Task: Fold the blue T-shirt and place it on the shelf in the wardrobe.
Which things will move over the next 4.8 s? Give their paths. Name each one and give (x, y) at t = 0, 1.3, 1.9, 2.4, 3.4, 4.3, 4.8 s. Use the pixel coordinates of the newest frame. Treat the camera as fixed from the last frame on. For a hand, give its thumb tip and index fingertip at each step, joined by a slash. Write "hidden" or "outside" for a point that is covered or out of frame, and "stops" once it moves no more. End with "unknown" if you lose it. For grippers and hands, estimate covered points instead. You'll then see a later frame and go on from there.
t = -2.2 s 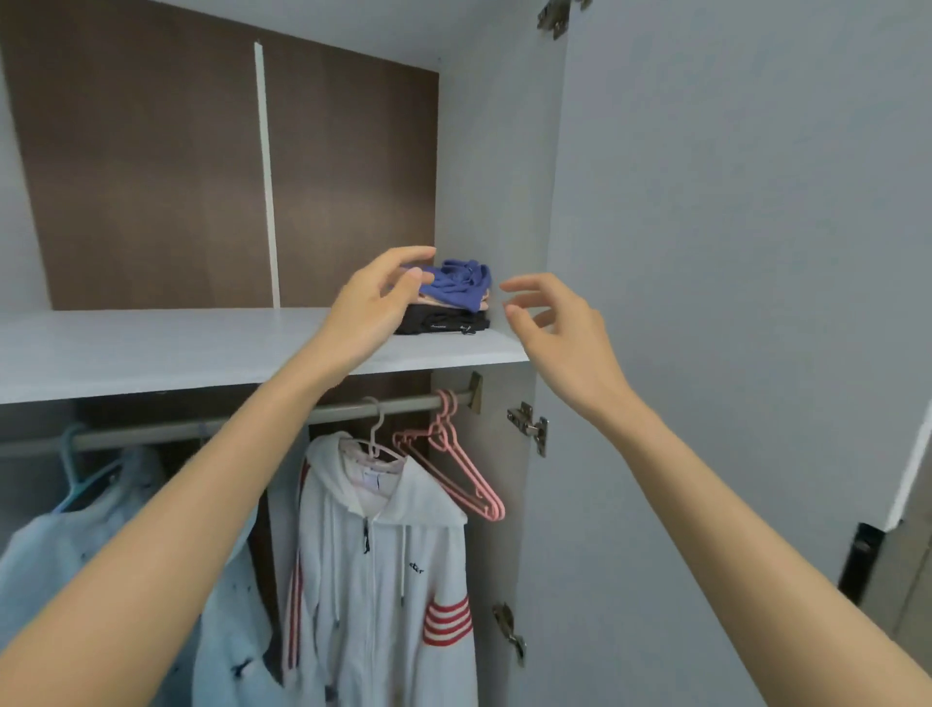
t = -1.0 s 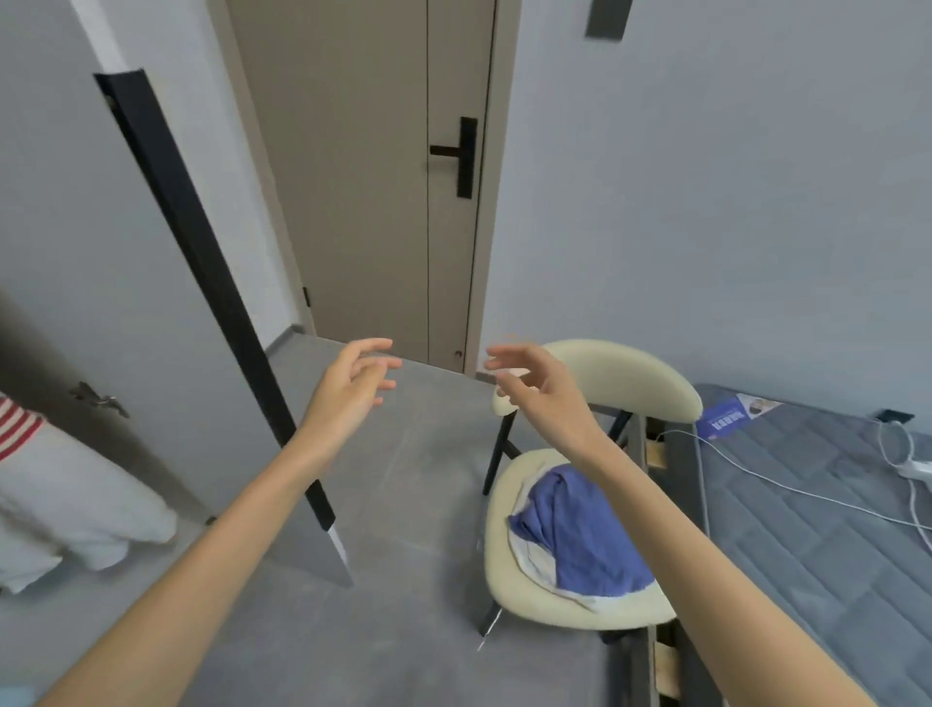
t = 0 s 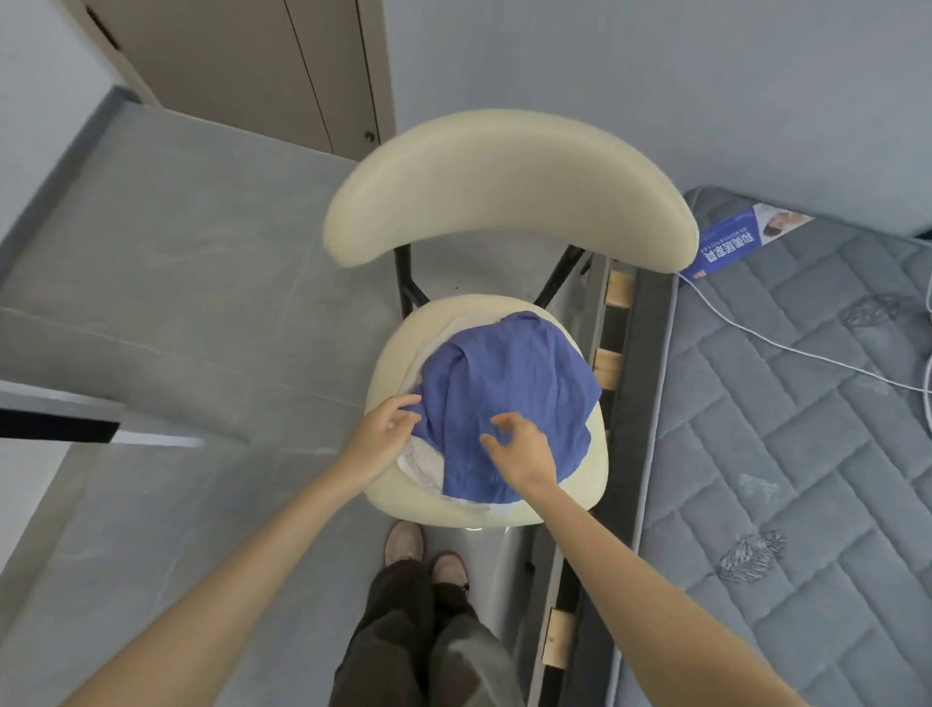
blue T-shirt with leaf embroidery: (507, 398) (614, 367) (495, 370) (657, 356) (550, 368) (587, 448) (617, 482)
left hand: (410, 418)/(420, 399) (551, 351)/(562, 368) unknown
right hand: (486, 431)/(495, 418) outside/(913, 157) outside unknown

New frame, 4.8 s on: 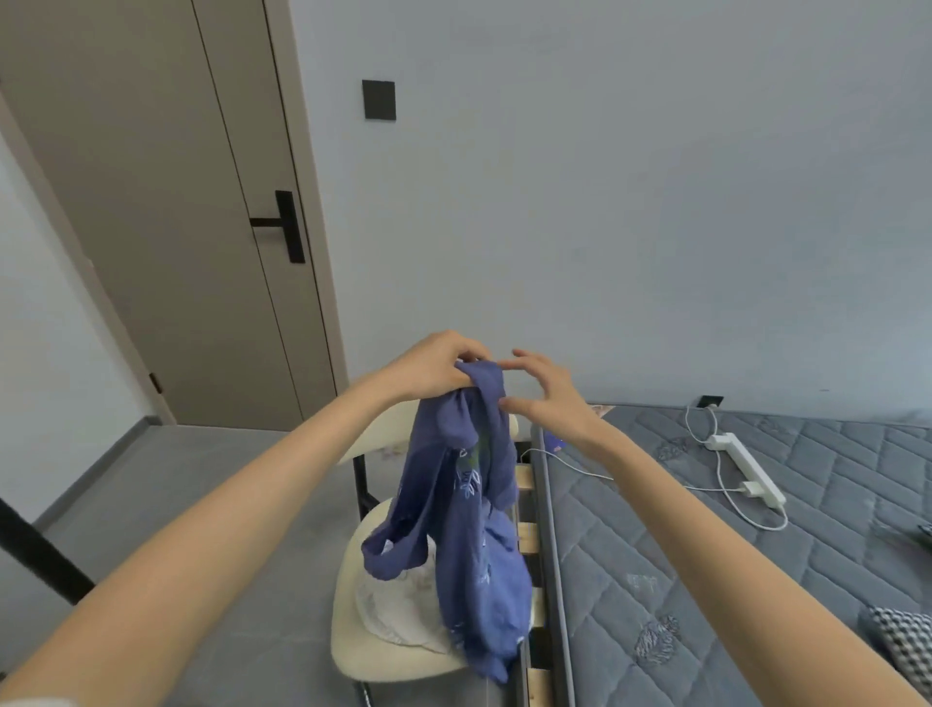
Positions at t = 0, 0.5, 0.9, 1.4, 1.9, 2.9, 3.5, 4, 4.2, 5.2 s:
blue T-shirt with leaf embroidery: (466, 510) (475, 503) (530, 482) (547, 486) (505, 480) (534, 487) (568, 533) outside outside (718, 623)
left hand: (477, 374)/(491, 377) (471, 370)/(473, 376) (491, 397)/(490, 440) (508, 344)/(515, 342) (536, 346)/(544, 343) (438, 382)/(448, 390) (500, 389)/(500, 396) (646, 474)/(639, 483) (688, 489)/(674, 495) (713, 482)/(706, 489)
right hand: (498, 402)/(492, 367) (526, 340)/(535, 357) (553, 299)/(551, 320) (643, 369)/(641, 379) (569, 367)/(565, 383) (664, 365)/(661, 370) (731, 495)/(725, 501) outside outside (911, 605)/(898, 608)

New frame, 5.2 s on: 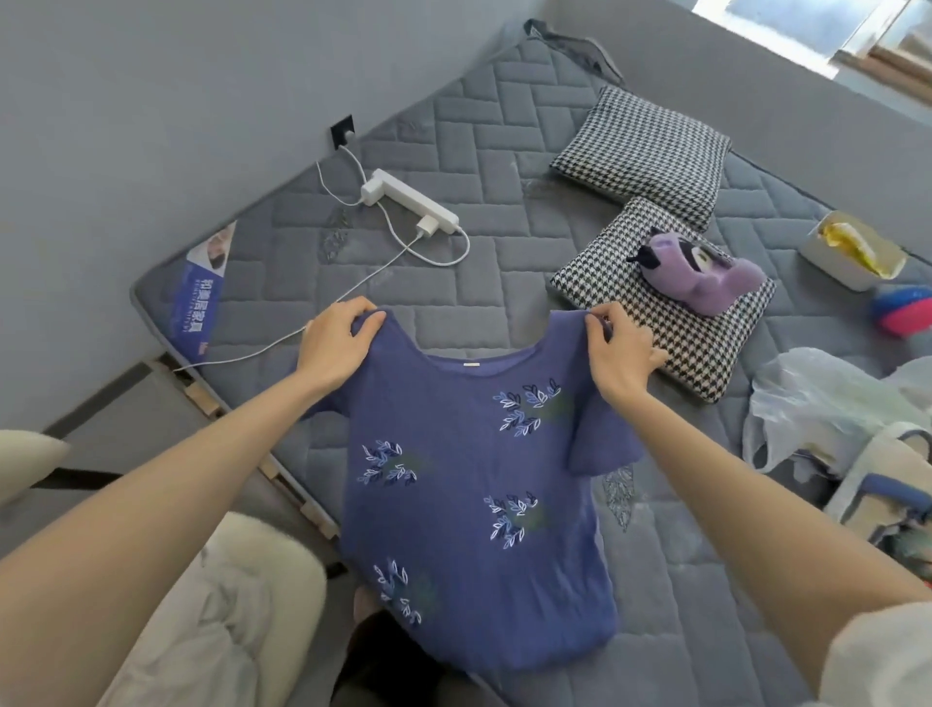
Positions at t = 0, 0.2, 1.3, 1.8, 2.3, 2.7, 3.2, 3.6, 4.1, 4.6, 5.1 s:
blue T-shirt with leaf embroidery: (473, 488) (462, 457) (465, 466) (481, 443) (486, 440) (490, 438) (487, 438) (490, 439) (489, 441) (487, 447) (457, 467)
left hand: (378, 312)/(377, 325) (387, 299)/(386, 309) (498, 405)/(490, 375) (531, 384)/(507, 349) (541, 389)/(507, 347) (542, 389)/(507, 347) (541, 389)/(506, 346) (540, 390)/(506, 347) (540, 390)/(506, 347) (530, 392)/(506, 350) (380, 409)/(386, 401)
right hand: (602, 314)/(593, 322) (575, 301)/(569, 308) (575, 399)/(579, 413) (636, 377)/(633, 385) (591, 393)/(601, 407) (625, 376)/(618, 384) (614, 370)/(613, 380) (627, 355)/(631, 351) (635, 389)/(634, 405) (605, 387)/(610, 394) (460, 414)/(459, 404)

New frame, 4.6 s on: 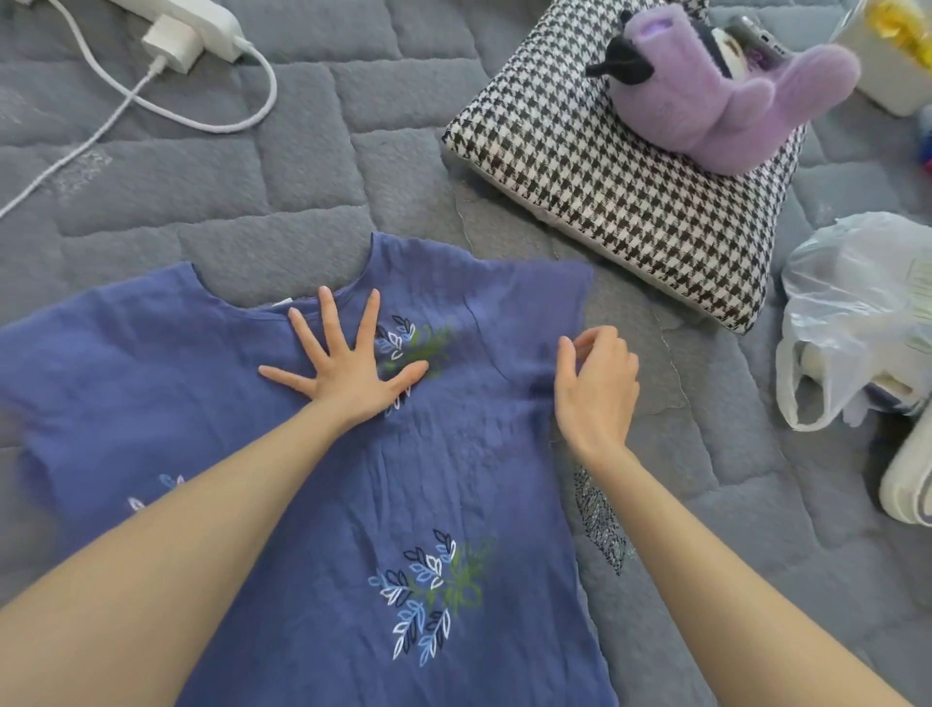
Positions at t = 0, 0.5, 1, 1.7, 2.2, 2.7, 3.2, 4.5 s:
blue T-shirt with leaf embroidery: (364, 488) (302, 549) (265, 531) (260, 526) (226, 528) (245, 525) (214, 531) (315, 573)
left hand: (435, 365)/(379, 290) (110, 468)/(128, 443) outside outside/(3, 431) outside outside outside (195, 550)/(144, 492)
right hand: (568, 338)/(577, 348) (294, 441)/(293, 419) (156, 486)/(144, 438) (134, 473)/(127, 417) (138, 467)/(141, 421) (104, 477)/(98, 448) outside (265, 368)/(239, 375)

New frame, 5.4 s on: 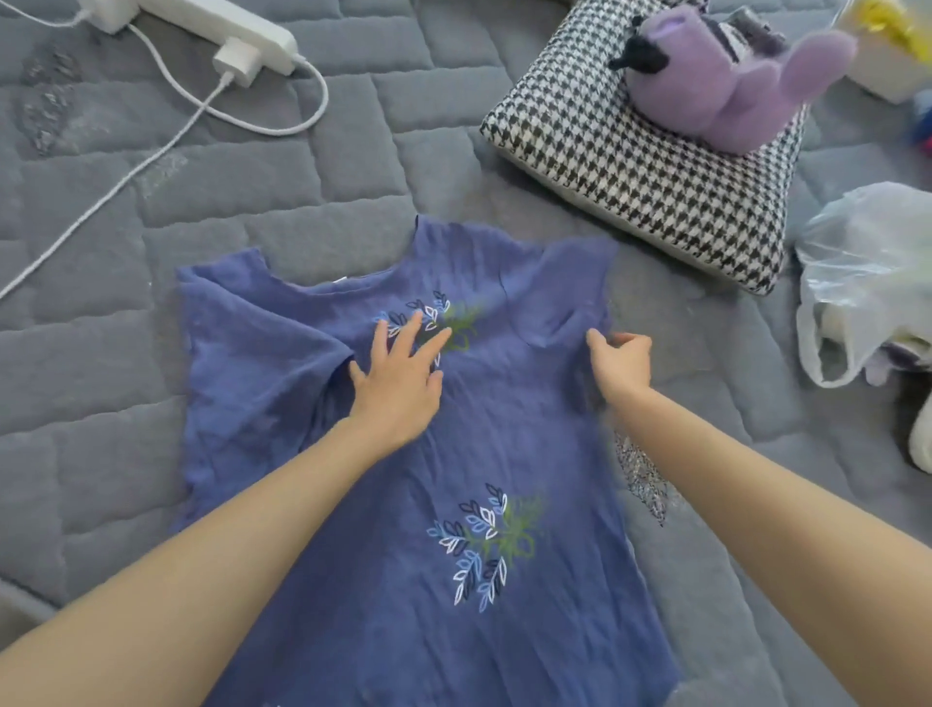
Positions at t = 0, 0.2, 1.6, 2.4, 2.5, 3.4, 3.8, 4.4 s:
blue T-shirt with leaf embroidery: (430, 481) (429, 472) (381, 464) (351, 439) (344, 407) (368, 521) (360, 513) (369, 493)
left hand: (437, 365)/(445, 325) (459, 364)/(456, 312) (260, 340)/(210, 225) (168, 194)/(162, 180) (139, 140)/(135, 120) (181, 459)/(227, 419) (211, 430)/(224, 405) (193, 331)/(218, 303)
right hand: (591, 333)/(613, 343) (562, 317)/(581, 337) (446, 317)/(436, 203) (469, 181)/(464, 175) (479, 150)/(461, 141) (499, 404)/(479, 390) (479, 377)/(454, 353) (461, 302)/(447, 288)

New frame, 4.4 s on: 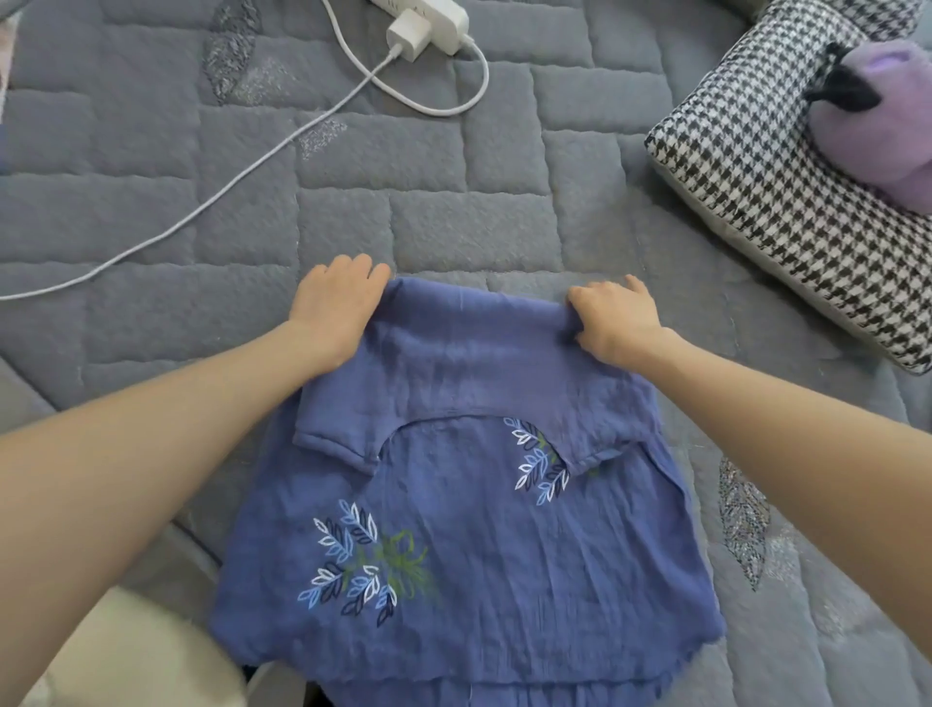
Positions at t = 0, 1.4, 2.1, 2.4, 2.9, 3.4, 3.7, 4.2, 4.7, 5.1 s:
blue T-shirt with leaf embroidery: (473, 488) (471, 489) (467, 498) (465, 490) (468, 488) (470, 495) (476, 500) (481, 494) (499, 495) (732, 223)
left hand: (343, 299)/(369, 277) (291, 575)/(373, 516) (323, 423)/(292, 407) (297, 379)/(291, 386) (257, 370)/(271, 376) (422, 396)/(430, 360) (482, 412)/(469, 374) (479, 411)/(457, 432) (462, 315)/(456, 330) (516, 44)/(489, 42)
right hand: (595, 320)/(580, 302) (647, 572)/(626, 557) (542, 527)/(543, 505) (506, 479)/(500, 429) (508, 478)/(503, 429) (505, 535)/(500, 583) (489, 601)/(468, 629) (475, 550)/(475, 537) (652, 466)/(642, 467) (913, 223)/(880, 199)

